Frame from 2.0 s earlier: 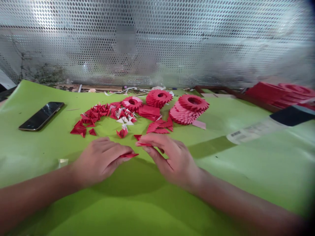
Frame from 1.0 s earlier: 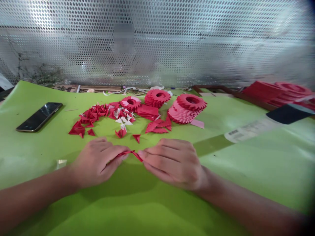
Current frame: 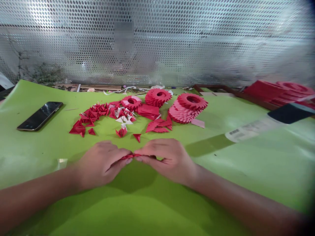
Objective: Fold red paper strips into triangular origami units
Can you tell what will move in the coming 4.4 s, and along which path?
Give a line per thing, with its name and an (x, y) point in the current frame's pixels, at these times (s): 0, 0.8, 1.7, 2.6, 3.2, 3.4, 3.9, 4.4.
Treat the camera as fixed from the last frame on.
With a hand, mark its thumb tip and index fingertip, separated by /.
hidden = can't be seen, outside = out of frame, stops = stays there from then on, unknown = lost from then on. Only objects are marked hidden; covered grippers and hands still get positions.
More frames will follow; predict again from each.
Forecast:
strip of interlocked red origami units: (127, 157) (122, 153) (119, 153) (122, 149) (121, 148) (125, 146) (129, 148) (129, 149)
red triangular origami unit: (137, 137) (137, 137) (142, 131) (137, 144) (138, 146) (139, 144) (144, 149) (141, 154)
left hand: (130, 155)/(128, 161) (131, 154)/(132, 149) (127, 155)/(127, 151) (127, 149)/(126, 147) (126, 149)/(126, 151) (125, 146)/(126, 152) (130, 148)/(133, 150) (128, 148)/(132, 149)
right hand: (137, 155)/(134, 155) (133, 150)/(134, 158) (144, 131)/(137, 128) (138, 142)/(135, 140) (137, 147)/(135, 146) (140, 145)/(135, 138) (143, 151)/(140, 150) (142, 155)/(141, 154)

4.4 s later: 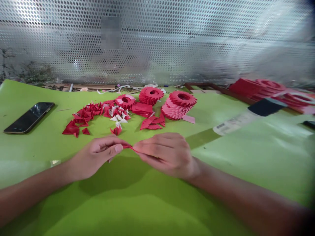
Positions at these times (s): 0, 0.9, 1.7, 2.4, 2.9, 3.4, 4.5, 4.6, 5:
strip of interlocked red origami units: (124, 146) (121, 151) (123, 148) (123, 147) (121, 149) (120, 153) (126, 141) (126, 141) (148, 130)
left hand: (123, 145)/(127, 146) (128, 158)/(129, 147) (126, 155)/(125, 143) (127, 156)/(123, 141) (128, 155)/(126, 142) (127, 155)/(128, 148) (120, 147)/(121, 137) (120, 147)/(121, 138) (122, 156)/(125, 158)
right hand: (137, 151)/(135, 150) (139, 146)/(131, 138) (134, 138)/(134, 153) (134, 139)/(135, 154) (132, 140)/(133, 155) (128, 146)/(131, 162) (137, 132)/(137, 150) (137, 133)/(136, 151) (151, 122)/(160, 131)

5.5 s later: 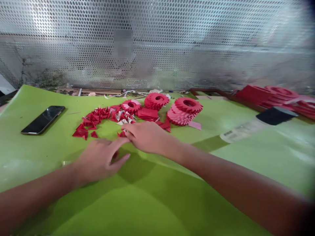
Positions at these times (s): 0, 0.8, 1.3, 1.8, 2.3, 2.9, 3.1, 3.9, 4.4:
red triangular origami unit: (121, 135) (127, 146) (131, 155) (132, 163) (131, 167) (132, 207) (127, 207) (142, 169) (132, 150)
red triangular origami unit: (125, 133) (154, 141) (143, 156) (144, 158) hidden hidden hidden (153, 140) (145, 143)
left hand: (125, 153)/(127, 146) (127, 148)/(123, 153) (131, 159)/(130, 160) (137, 171)/(142, 148) (134, 155)/(137, 160) (137, 221)/(138, 184) (129, 208)/(134, 200) (136, 166)/(140, 153) (131, 152)/(132, 151)
right hand: (127, 133)/(126, 136) (150, 144)/(150, 141) (141, 161)/(139, 162) (134, 161)/(136, 168) (135, 164)/(133, 170) (149, 134)/(156, 140) (147, 142)/(155, 146) (148, 144)/(149, 144) (145, 143)/(140, 144)

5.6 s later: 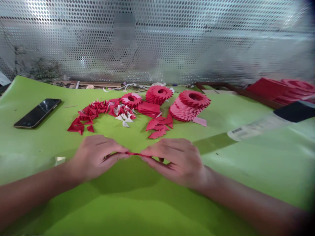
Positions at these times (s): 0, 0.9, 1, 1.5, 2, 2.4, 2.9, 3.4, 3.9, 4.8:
red triangular origami unit: (130, 153) (131, 156) (131, 155) (131, 154) (132, 155) (132, 147) (128, 155) (131, 164) (131, 157) (126, 145)
red triangular origami unit: (139, 154) (140, 156) (140, 156) (140, 154) (137, 156) (138, 146) (133, 153) hidden hidden hidden
red triangular origami unit: (91, 128) (91, 128) (91, 128) (91, 128) (91, 128) (91, 128) (91, 128) (91, 128) (100, 126) (141, 144)
left hand: (130, 152)/(126, 154) (130, 153)/(127, 156) (129, 153)/(127, 156) (130, 152)/(131, 156) (131, 154)/(131, 157) (130, 148)/(130, 152) (130, 146)/(125, 161) (134, 168)/(128, 171) (133, 161)/(127, 167) (131, 148)/(125, 150)
right hand: (144, 156)/(141, 155) (141, 159)/(139, 156) (141, 158)/(139, 156) (141, 155)/(138, 155) (140, 157)/(138, 157) (140, 145)/(141, 154) (137, 154)/(136, 157) (111, 120)/(108, 121) (94, 120)/(99, 123) (141, 142)/(136, 141)

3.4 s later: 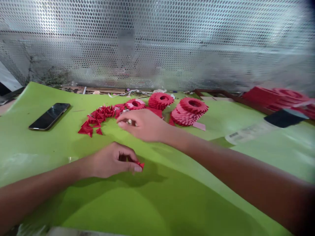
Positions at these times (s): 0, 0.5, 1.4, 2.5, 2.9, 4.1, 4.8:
red triangular origami unit: (140, 165) (140, 158) (134, 147) (134, 147) (127, 142) (136, 158) (136, 157)
red triangular origami unit: (99, 132) (111, 129) (148, 146) (147, 146) (143, 144) (148, 159) (147, 159)
left hand: (143, 168)/(136, 172) (142, 162)/(135, 168) (139, 149)/(132, 152) (136, 145)/(131, 157) (136, 144)/(133, 143) (142, 161)/(139, 169) (141, 160)/(141, 166)
right hand: (121, 123)/(117, 124) (106, 124)/(109, 126) (149, 144)/(144, 143) (144, 149)/(143, 142) (143, 145)/(138, 143) (151, 159)/(146, 158) (150, 160)/(146, 159)

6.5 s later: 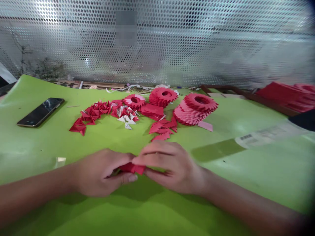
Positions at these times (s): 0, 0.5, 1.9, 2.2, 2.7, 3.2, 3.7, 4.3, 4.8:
red triangular origami unit: (127, 168) (127, 167) (123, 151) (120, 153) (118, 159) (123, 161) (126, 160) stops
red triangular origami unit: hidden hidden (147, 135) (146, 142) (144, 150) (140, 155) (138, 164) stops
left hand: (136, 174)/(130, 176) (133, 170)/(129, 166) (128, 155)/(130, 151) (129, 156)/(131, 155) (128, 168)/(135, 171) (130, 168)/(135, 174) (130, 163)/(133, 171) (132, 166)/(135, 173) (132, 169)/(133, 174)
right hand: (143, 166)/(137, 162) (135, 156)/(145, 170) (139, 134)/(144, 137) (142, 145)/(139, 145) (137, 151)/(135, 150) (141, 157)/(135, 154) (142, 165)/(137, 163) (141, 166)/(137, 165) (141, 167)/(138, 165)

